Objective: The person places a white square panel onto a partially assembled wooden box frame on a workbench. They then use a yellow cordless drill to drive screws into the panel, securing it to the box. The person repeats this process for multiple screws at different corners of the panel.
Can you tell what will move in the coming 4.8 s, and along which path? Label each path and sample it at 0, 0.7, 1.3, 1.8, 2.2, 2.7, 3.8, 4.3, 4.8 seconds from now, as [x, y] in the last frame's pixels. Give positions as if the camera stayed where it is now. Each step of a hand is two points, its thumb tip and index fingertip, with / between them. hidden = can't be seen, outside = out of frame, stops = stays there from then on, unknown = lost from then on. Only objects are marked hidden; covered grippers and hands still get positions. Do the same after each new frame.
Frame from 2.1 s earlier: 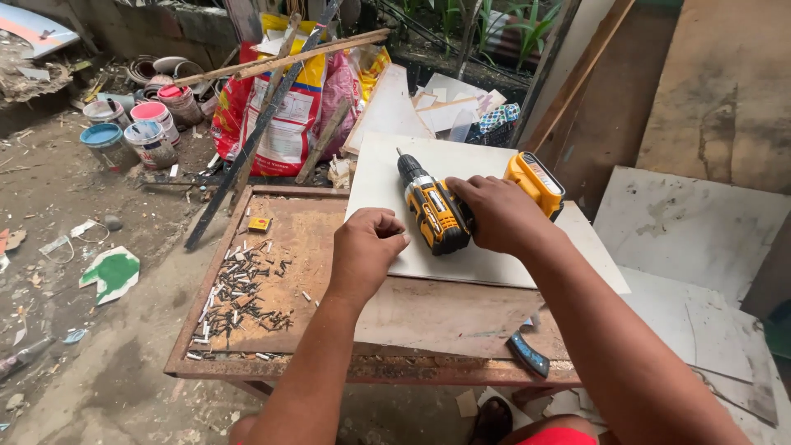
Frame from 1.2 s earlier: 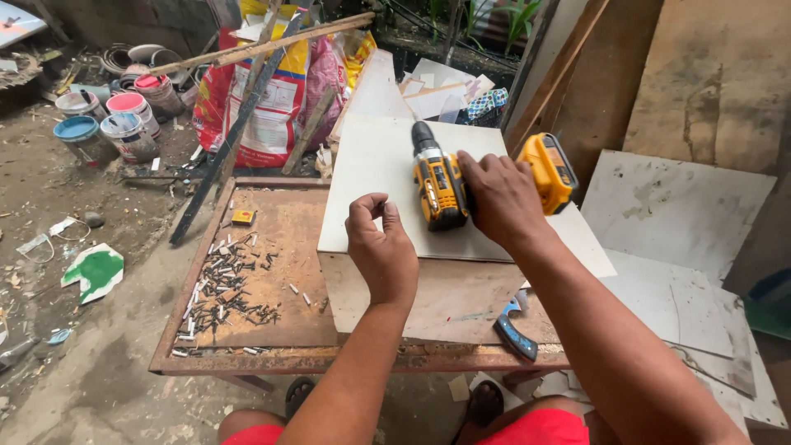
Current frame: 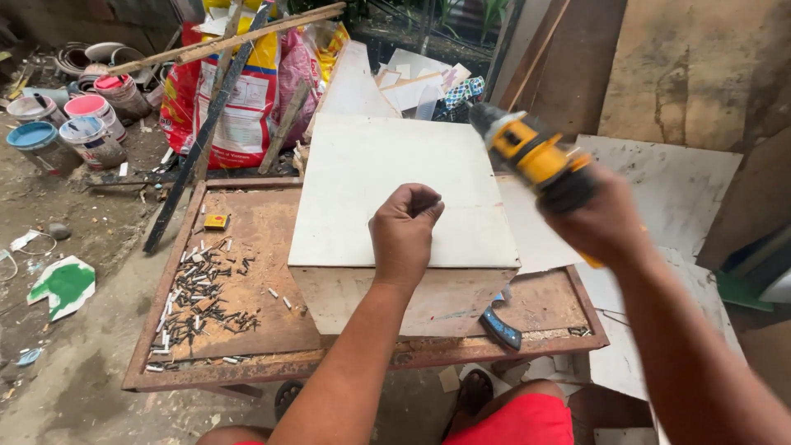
yellow cordless drill: [562, 185] [611, 156] [593, 149] [598, 155] [594, 148] [600, 144] [574, 305] [563, 308] [563, 308]
small black screw: [397, 208] [434, 211] [436, 215] [444, 215] [447, 213] [455, 215] hidden hidden hidden
left hand: [440, 203]/[437, 198] [449, 209]/[453, 200] [449, 214]/[455, 203] [451, 219]/[459, 206] [452, 219]/[458, 206] [458, 220]/[463, 204] [460, 234]/[457, 236] [468, 229]/[457, 236] [464, 223]/[453, 230]
right hand: [528, 195]/[528, 156] [573, 183]/[569, 163] [571, 199]/[558, 152] [587, 208]/[591, 165] [569, 201]/[553, 156] [570, 194]/[560, 154] [560, 304]/[565, 281] [529, 274]/[532, 244] [487, 275]/[490, 251]

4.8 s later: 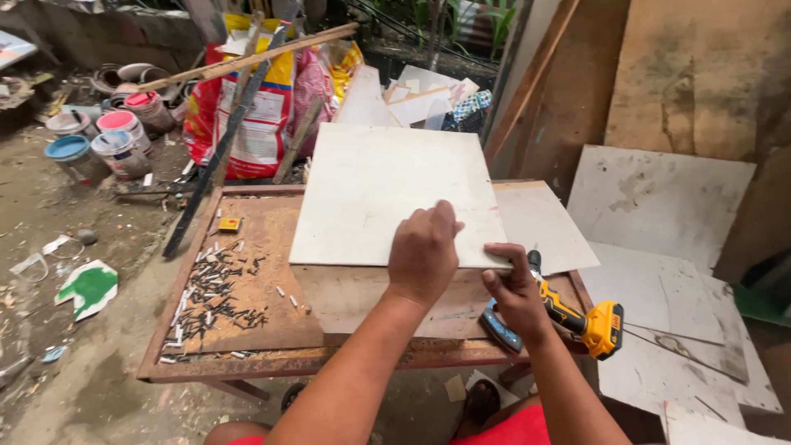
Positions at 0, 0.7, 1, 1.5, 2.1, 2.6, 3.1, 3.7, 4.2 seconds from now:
wooden box frame: [395, 305] [399, 311] [397, 307] [400, 297] [395, 290] [392, 291] [387, 292] [393, 289] [397, 283]
left hand: [459, 221]/[448, 228] [465, 220]/[464, 218] [482, 234]/[484, 232] [501, 254]/[500, 254] [489, 255]/[489, 253] [482, 258]/[478, 261] stops
right hand: [485, 274]/[487, 251] [517, 261]/[486, 253] [512, 268]/[488, 254] [529, 270]/[491, 249] [516, 262]/[495, 253] [515, 267]/[493, 257] [516, 268]/[494, 258] [581, 275]/[570, 257] [550, 321]/[553, 283]

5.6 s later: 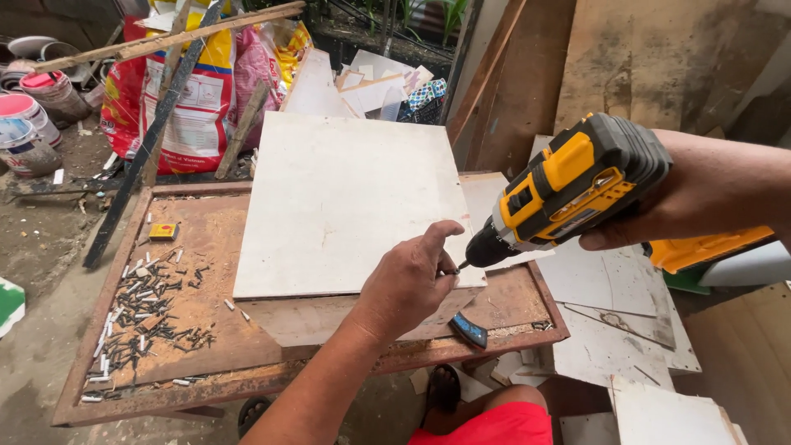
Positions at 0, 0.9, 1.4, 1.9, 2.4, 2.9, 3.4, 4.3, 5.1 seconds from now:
yellow cordless drill: [593, 192] [555, 187] [545, 184] [558, 177] [553, 179] [559, 183] [557, 184] [543, 185] [546, 188]
right hand: [591, 250]/[556, 218] [566, 246]/[534, 221] [558, 245]/[523, 227] [563, 240]/[522, 224] [555, 242]/[514, 223] [557, 241]/[516, 223] [554, 245]/[515, 226] [549, 242]/[513, 222] [548, 242]/[506, 221]

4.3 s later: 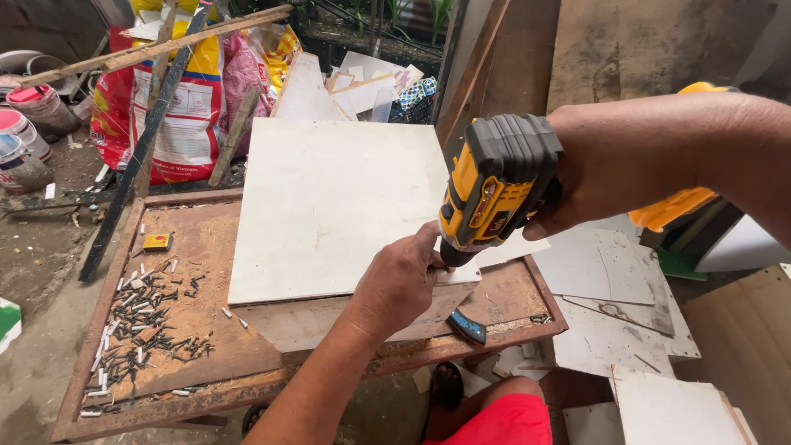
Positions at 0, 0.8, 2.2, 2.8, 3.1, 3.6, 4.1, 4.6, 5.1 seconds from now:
yellow cordless drill: [522, 180] [522, 183] [526, 184] [525, 188] [523, 189] [521, 191] [516, 198] [521, 207] [515, 214]
left hand: [431, 274]/[449, 229] [425, 271]/[451, 229] [429, 286]/[442, 220] [431, 287]/[442, 220] [429, 287]/[442, 221] [431, 288]/[442, 221] stops
right hand: [538, 236]/[502, 217] [536, 236]/[495, 216] [538, 238]/[499, 218] [538, 239]/[502, 220] [536, 240]/[496, 221] [532, 240]/[489, 223] [531, 246]/[491, 230] [538, 249]/[522, 234] [540, 248]/[531, 229]

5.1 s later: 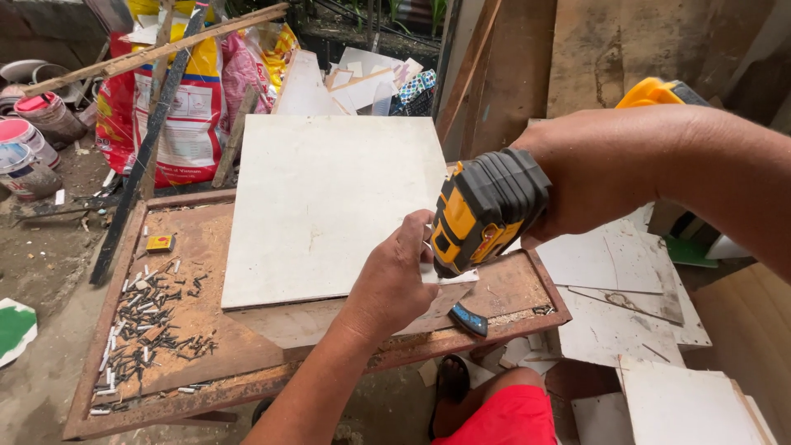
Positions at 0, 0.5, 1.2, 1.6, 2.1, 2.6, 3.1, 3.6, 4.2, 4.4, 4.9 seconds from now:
yellow cordless drill: [504, 204] [532, 195] [520, 270] [512, 289] stops
white square panel: [345, 203] [342, 202] [347, 195] [346, 193] [342, 197] [338, 190] stops
wooden box frame: [336, 324] [329, 323] [329, 314] [338, 314] [352, 322] [346, 309] [348, 310] [346, 310] [353, 304] stops
left hand: [427, 287]/[437, 219] [424, 287]/[437, 233] [434, 274]/[440, 272] [422, 269]/[441, 242] [203, 282]/[185, 255] [260, 264]/[260, 243] [266, 273]/[258, 252] [240, 258]/[252, 250] [243, 246]/[235, 224] [247, 249]/[255, 232] [247, 253]/[255, 233]
right hand: [529, 238]/[521, 219] [551, 226]/[543, 209] [506, 269]/[517, 239] [490, 236]/[481, 221] [444, 233]/[455, 205] [480, 231]/[442, 194] [455, 224]/[451, 198] [455, 225]/[452, 198] [450, 231]/[452, 199] stops

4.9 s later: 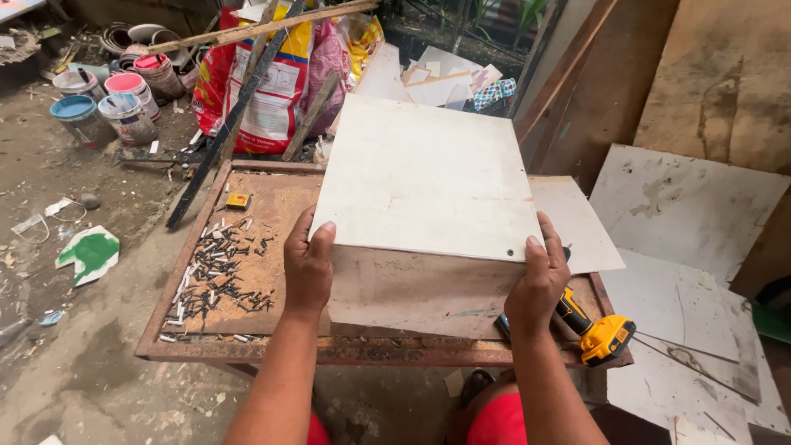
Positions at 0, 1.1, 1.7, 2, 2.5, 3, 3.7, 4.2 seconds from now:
left hand: [333, 221]/[339, 205] [331, 227]/[329, 204] [326, 228]/[327, 201] [325, 229]/[325, 199] [324, 229]/[303, 190] [325, 227]/[304, 187] [324, 228]/[307, 188] [327, 233]/[311, 198]
right hand: [529, 240]/[540, 209] [511, 249]/[539, 213] stops

